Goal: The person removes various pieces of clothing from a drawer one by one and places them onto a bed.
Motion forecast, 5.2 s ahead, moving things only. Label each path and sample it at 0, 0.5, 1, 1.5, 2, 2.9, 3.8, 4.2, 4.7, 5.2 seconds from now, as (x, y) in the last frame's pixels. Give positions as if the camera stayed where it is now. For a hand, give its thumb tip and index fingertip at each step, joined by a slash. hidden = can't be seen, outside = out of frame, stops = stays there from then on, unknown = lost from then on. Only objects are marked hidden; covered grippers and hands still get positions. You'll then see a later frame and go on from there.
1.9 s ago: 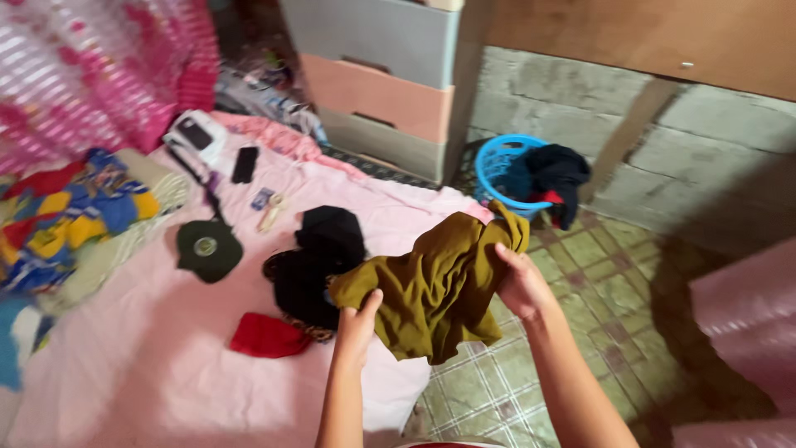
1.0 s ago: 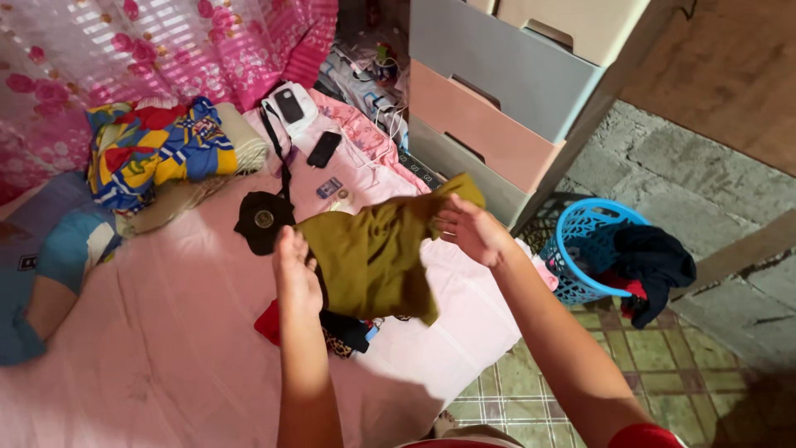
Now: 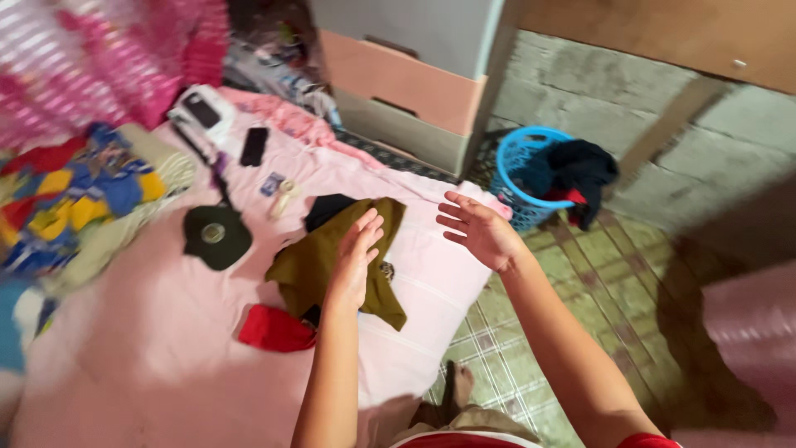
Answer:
left hand: (368, 227)/(374, 212) (574, 266)/(582, 259) (762, 359)/(759, 352) outside outside outside outside outside unknown
right hand: (467, 202)/(446, 195) (689, 297)/(661, 275) outside outside outside outside outside outside unknown

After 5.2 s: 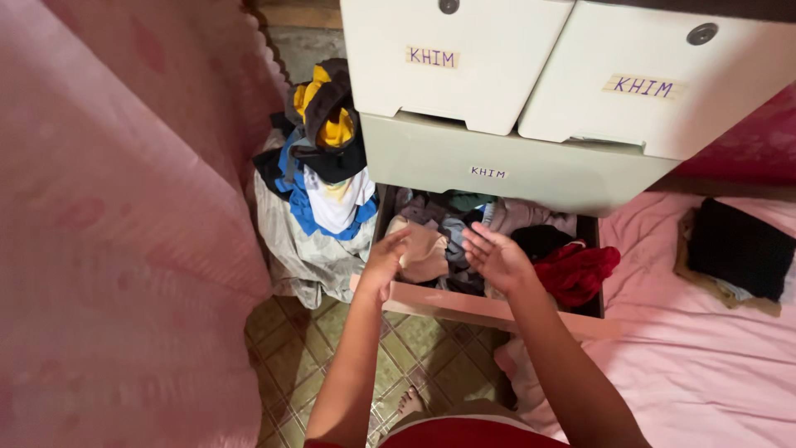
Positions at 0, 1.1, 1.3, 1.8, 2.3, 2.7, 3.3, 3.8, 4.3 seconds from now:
beige garment: (420, 251) (445, 241) (465, 233) (479, 229) (475, 219) (481, 222) (464, 241) (411, 270) (290, 423)
left hand: (406, 244)/(409, 230) (440, 237)/(437, 229) (456, 220)/(454, 212) (473, 224)/(453, 202) (451, 237)/(427, 239) (451, 252)/(440, 227) (431, 253)/(438, 240) (385, 297)/(388, 269) outside/(265, 428)
right hand: (487, 229)/(475, 223) (492, 227)/(480, 221) (486, 252)/(480, 216) (497, 230)/(490, 213) (519, 206)/(496, 201) (530, 199)/(511, 202) (502, 208)/(484, 207) (441, 227)/(421, 230) (299, 374)/(271, 396)

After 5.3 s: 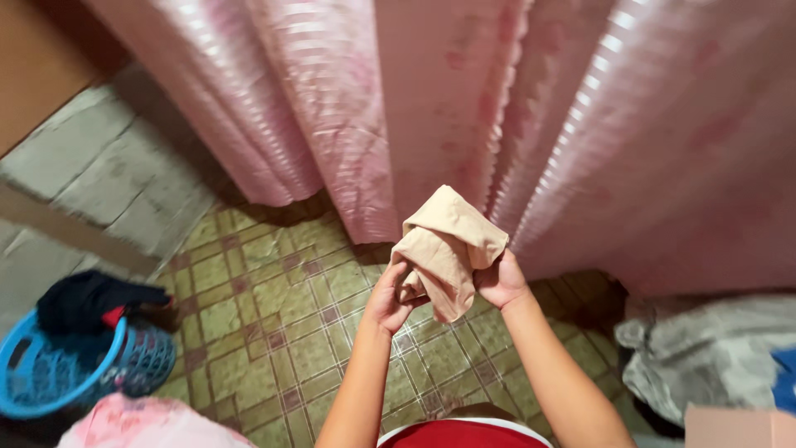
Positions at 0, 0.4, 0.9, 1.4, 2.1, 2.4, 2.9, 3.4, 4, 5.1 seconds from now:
beige garment: (448, 249) (413, 241) (366, 263) (278, 321) outside outside outside outside outside outside
left hand: (405, 262)/(409, 244) (380, 265)/(390, 254) (328, 307)/(340, 290) (206, 433)/(216, 398) outside outside outside outside outside outside
right hand: (490, 234)/(464, 228) (462, 217)/(438, 218) (398, 234)/(375, 238) (278, 319)/(255, 332) outside outside outside outside outside outside

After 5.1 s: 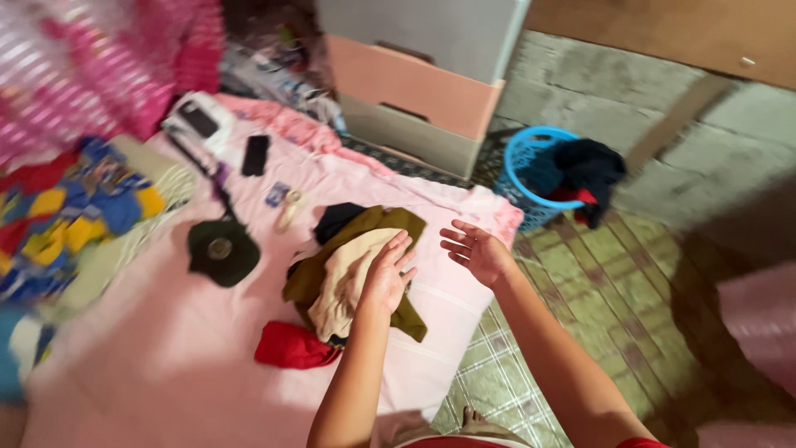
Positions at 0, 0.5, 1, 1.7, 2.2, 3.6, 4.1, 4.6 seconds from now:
left hand: (398, 246)/(405, 233) (586, 327)/(594, 319) outside outside outside outside unknown
right hand: (468, 228)/(453, 223) (672, 365)/(652, 346) outside outside outside outside unknown

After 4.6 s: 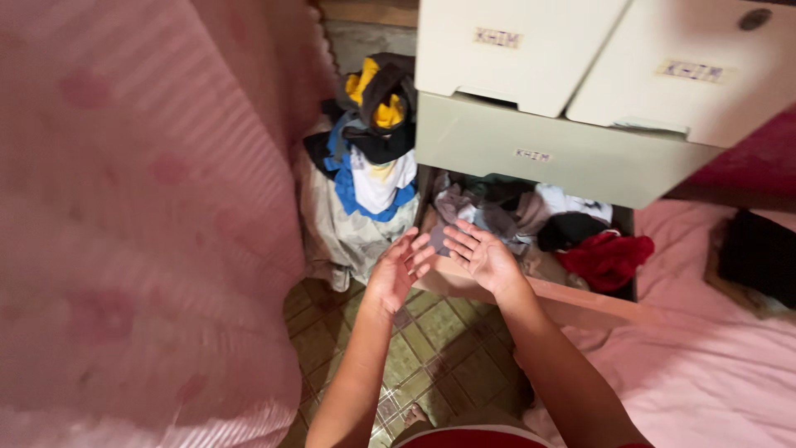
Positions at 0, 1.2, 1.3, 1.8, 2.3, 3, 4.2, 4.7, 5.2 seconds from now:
red garment: (604, 259) (604, 259) (604, 259) (604, 259) (626, 271) (537, 244) (516, 222) (512, 222) (507, 234)
small black garment: (570, 230) (570, 230) (570, 230) (570, 230) (570, 230) (570, 230) (545, 231) (540, 244) (540, 252)
large black garment: hidden hidden hidden hidden hidden (668, 230) (668, 230) (668, 230) (624, 245)
left hand: (405, 241)/(415, 230) (533, 224)/(537, 221) (536, 226)/(540, 223) (537, 230)/(540, 228) (510, 227)/(513, 224) (544, 231)/(544, 227) (534, 222)/(535, 222) (537, 231)/(532, 225) (539, 243)/(529, 233)
right hand: (474, 230)/(458, 223) (603, 238)/(585, 231) (609, 241)/(591, 234) (611, 265)/(623, 237) (604, 268)/(602, 261) (560, 223)/(557, 220) (559, 242)/(546, 234) (555, 246)/(545, 232) (583, 260)/(592, 251)

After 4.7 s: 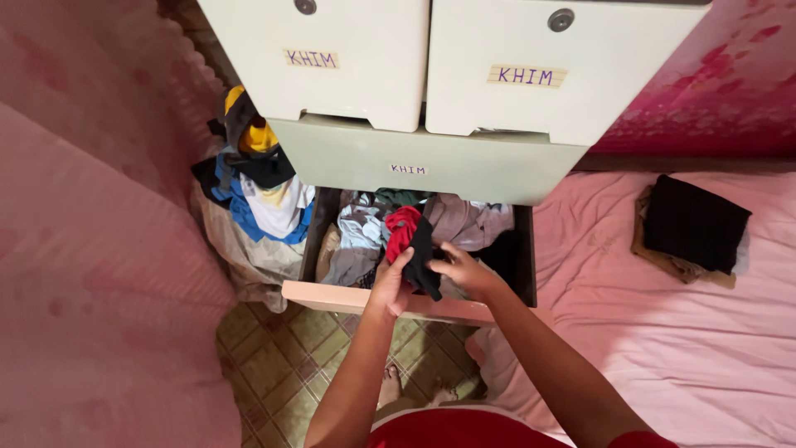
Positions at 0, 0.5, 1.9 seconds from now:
red garment: (400, 234) (400, 247) (364, 258)
small black garment: (423, 258) (424, 266) (389, 281)
large black garment: (500, 256) (508, 246) (445, 245)
left hand: (408, 250)/(410, 240) (414, 261)/(410, 248) (360, 271)/(377, 259)
right hand: (432, 261)/(427, 244) (481, 260)/(495, 246) (393, 256)/(391, 241)

